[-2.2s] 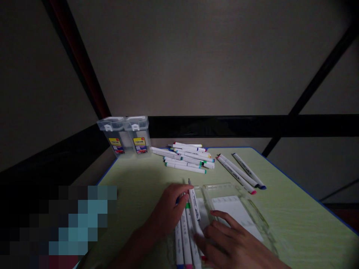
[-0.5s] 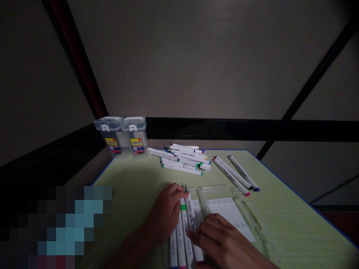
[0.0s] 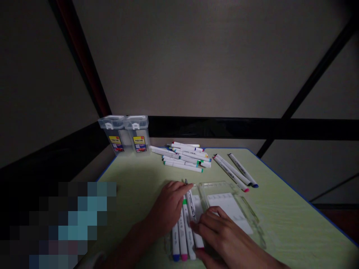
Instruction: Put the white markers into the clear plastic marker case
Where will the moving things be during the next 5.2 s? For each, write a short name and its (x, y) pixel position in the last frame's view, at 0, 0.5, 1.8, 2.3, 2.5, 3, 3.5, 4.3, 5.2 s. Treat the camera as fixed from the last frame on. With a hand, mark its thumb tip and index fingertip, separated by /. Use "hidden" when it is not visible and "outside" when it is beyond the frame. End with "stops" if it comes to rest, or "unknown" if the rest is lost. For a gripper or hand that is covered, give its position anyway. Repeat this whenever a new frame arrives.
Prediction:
white marker with red cap: (192, 211) (193, 213) (196, 191) (196, 196) (193, 196) (195, 197) (208, 179) (231, 174) (233, 173)
left hand: (183, 197)/(196, 187) (182, 196)/(194, 188) (180, 184)/(182, 173) (185, 188)/(186, 177) (185, 187)/(186, 179) (186, 187)/(187, 172) (176, 186)/(179, 175) (164, 183)/(171, 184) (167, 184)/(173, 184)
right hand: (200, 250)/(189, 235) (202, 250)/(193, 244) (211, 201)/(207, 200) (207, 209)/(210, 204) (207, 204)/(205, 205) (206, 206)/(199, 209) (218, 194)/(218, 194) (240, 183)/(240, 186) (243, 184)/(249, 189)

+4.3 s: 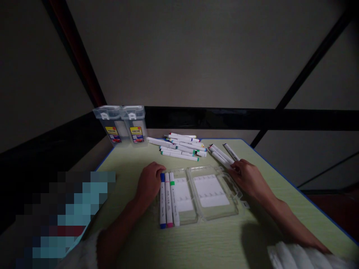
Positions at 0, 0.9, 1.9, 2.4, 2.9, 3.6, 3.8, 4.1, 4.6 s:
white marker with green cap: (179, 155) (179, 155) (179, 155) (177, 155) (182, 159) (184, 160) (185, 162) (189, 164) (189, 166)
left hand: (160, 170)/(166, 171) (163, 171)/(168, 172) (163, 165)/(160, 150) (161, 164)/(159, 152) (163, 166)/(162, 154) (166, 164)/(166, 157) (167, 164)/(166, 157) (169, 166)/(168, 160) (168, 162)/(168, 165)
right hand: (231, 170)/(232, 172) (234, 170)/(239, 175) (199, 166)/(196, 159) (196, 169)/(195, 161) (204, 174)/(202, 162) (209, 174)/(204, 163) (212, 170)/(206, 163) (213, 168)/(209, 163) (213, 165)/(212, 169)

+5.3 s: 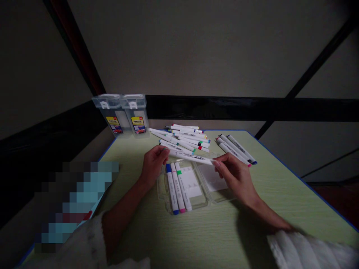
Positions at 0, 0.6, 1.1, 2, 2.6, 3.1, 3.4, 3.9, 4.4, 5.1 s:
white marker with green cap: (191, 158) (193, 159) (191, 160) (184, 177) (188, 182) stops
left hand: (169, 150)/(168, 154) (168, 149)/(168, 153) (169, 149)/(170, 148) (171, 151)/(171, 152) (176, 159)/(181, 157) (177, 163)/(182, 159) (178, 164)/(181, 155) (175, 161)/(183, 156) (174, 162)/(181, 155) (175, 164)/(179, 154)
right hand: (214, 162)/(214, 166) (211, 165)/(211, 165) (209, 171)/(211, 174) (196, 211)/(191, 199) (196, 221)/(190, 197) (197, 217)/(189, 196) stops

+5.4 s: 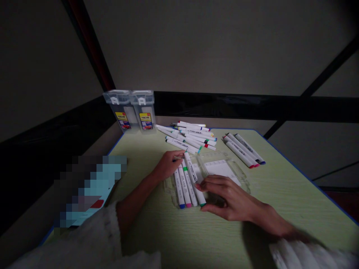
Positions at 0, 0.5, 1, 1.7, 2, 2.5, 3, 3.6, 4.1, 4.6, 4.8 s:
white marker with green cap: (194, 178) (194, 178) (194, 178) (194, 178) (194, 177) (188, 176) (188, 177) (188, 164) (198, 158) (230, 173) (245, 160)
left hand: (181, 161)/(187, 151) (182, 162)/(187, 150) (182, 161)/(187, 151) (181, 161)/(187, 151) (182, 161)/(186, 151) (179, 156)/(185, 152) (177, 155)/(184, 152) (170, 150)/(174, 143) (173, 151)/(176, 142) (185, 162)/(193, 160) (182, 159)/(190, 161)
right hand: (202, 210)/(196, 193) (202, 210)/(197, 192) (203, 211)/(197, 194) (202, 208)/(196, 194) (202, 208)/(196, 193) (194, 208)/(189, 192) (192, 208)/(188, 192) (204, 190)/(197, 185) (218, 177)/(215, 171) (218, 175)/(218, 168) (232, 163)/(229, 161)

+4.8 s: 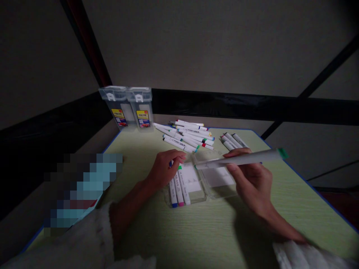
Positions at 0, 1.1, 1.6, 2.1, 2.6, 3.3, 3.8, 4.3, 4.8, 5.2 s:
left hand: (179, 158)/(187, 160) (170, 153)/(176, 152) (171, 153)/(177, 153) (171, 154)/(177, 153) (170, 152)/(175, 151) (167, 152)/(173, 148) (165, 152)/(170, 141) (167, 148)/(162, 135) (167, 147)/(162, 134) (167, 149)/(166, 136)
right hand: (228, 163)/(225, 160) (240, 157)/(240, 160) (240, 160)/(244, 162) (242, 159)/(246, 161) (242, 159)/(245, 161) (241, 158)/(242, 157) (230, 158)/(231, 156) (230, 159)/(231, 155) (231, 160)/(230, 158) (231, 160)/(230, 160)

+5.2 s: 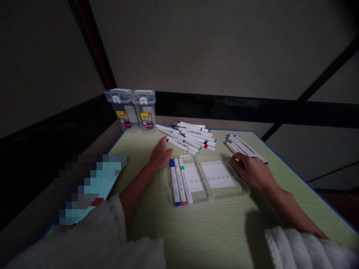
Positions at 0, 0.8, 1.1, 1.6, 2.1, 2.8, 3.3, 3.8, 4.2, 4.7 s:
white marker with black cap: (182, 147) (185, 150) (186, 151) (184, 152) (185, 147) (193, 157) (200, 162) (203, 169) stops
left hand: (170, 150)/(169, 137) (172, 150)/(174, 145) (175, 151)/(175, 149) (174, 151)/(173, 151) (177, 149)/(173, 151) (187, 164)/(185, 168) (194, 173)/(194, 177) (199, 179)/(200, 182) (204, 185)/(204, 186) (207, 195)/(208, 187)
right hand: (233, 161)/(232, 160) (233, 161)/(233, 161) (234, 161)/(234, 162) (235, 162)/(236, 166) (238, 165)/(241, 169) (226, 167)/(222, 170) (208, 187)/(196, 169) (208, 187)/(195, 168) (209, 187)/(197, 165) (209, 187)/(196, 167)

